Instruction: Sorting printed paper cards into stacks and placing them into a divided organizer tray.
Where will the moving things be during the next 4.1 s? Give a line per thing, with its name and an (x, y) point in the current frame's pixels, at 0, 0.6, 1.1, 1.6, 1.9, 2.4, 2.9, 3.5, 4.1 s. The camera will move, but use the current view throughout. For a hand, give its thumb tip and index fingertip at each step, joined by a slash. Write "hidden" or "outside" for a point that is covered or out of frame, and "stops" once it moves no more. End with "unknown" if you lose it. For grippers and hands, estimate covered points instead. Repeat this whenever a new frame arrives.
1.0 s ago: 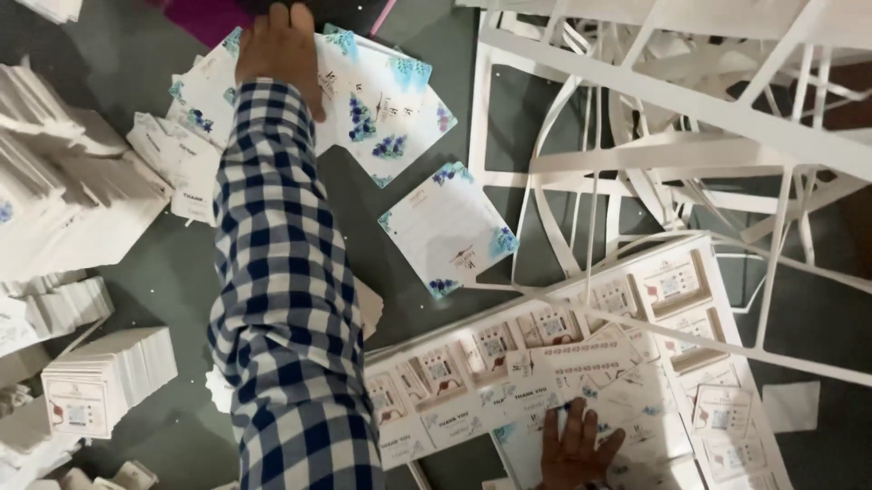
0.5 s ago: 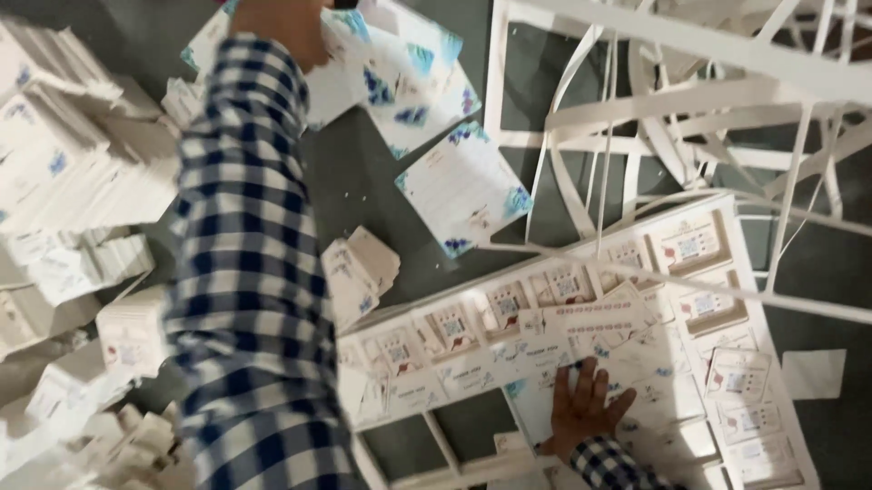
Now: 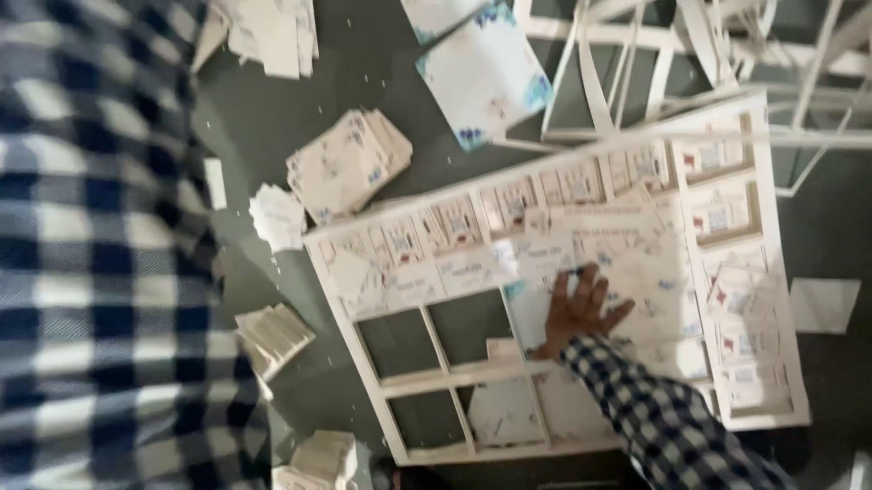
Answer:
bunch of white cards with blue floral corners: (441, 109) (525, 343) (549, 377) (549, 368) (555, 353) (555, 400) (535, 419) (567, 369) (476, 99)
left hand: (278, 21)/outside (513, 385)/(489, 345) (531, 401)/(514, 367) (531, 377)/(513, 353) (526, 367)/(499, 337) (521, 405)/(507, 359) (491, 406)/(487, 381) (549, 373)/(534, 355) (461, 130)/(425, 111)
right hand: (528, 360)/(565, 278) (577, 358)/(587, 315) (593, 394)/(599, 361) (579, 381)/(582, 362) (579, 362)/(578, 338) (633, 362)/(587, 343) (590, 364)/(570, 353) (585, 374)/(594, 357) (550, 363)/(544, 270)

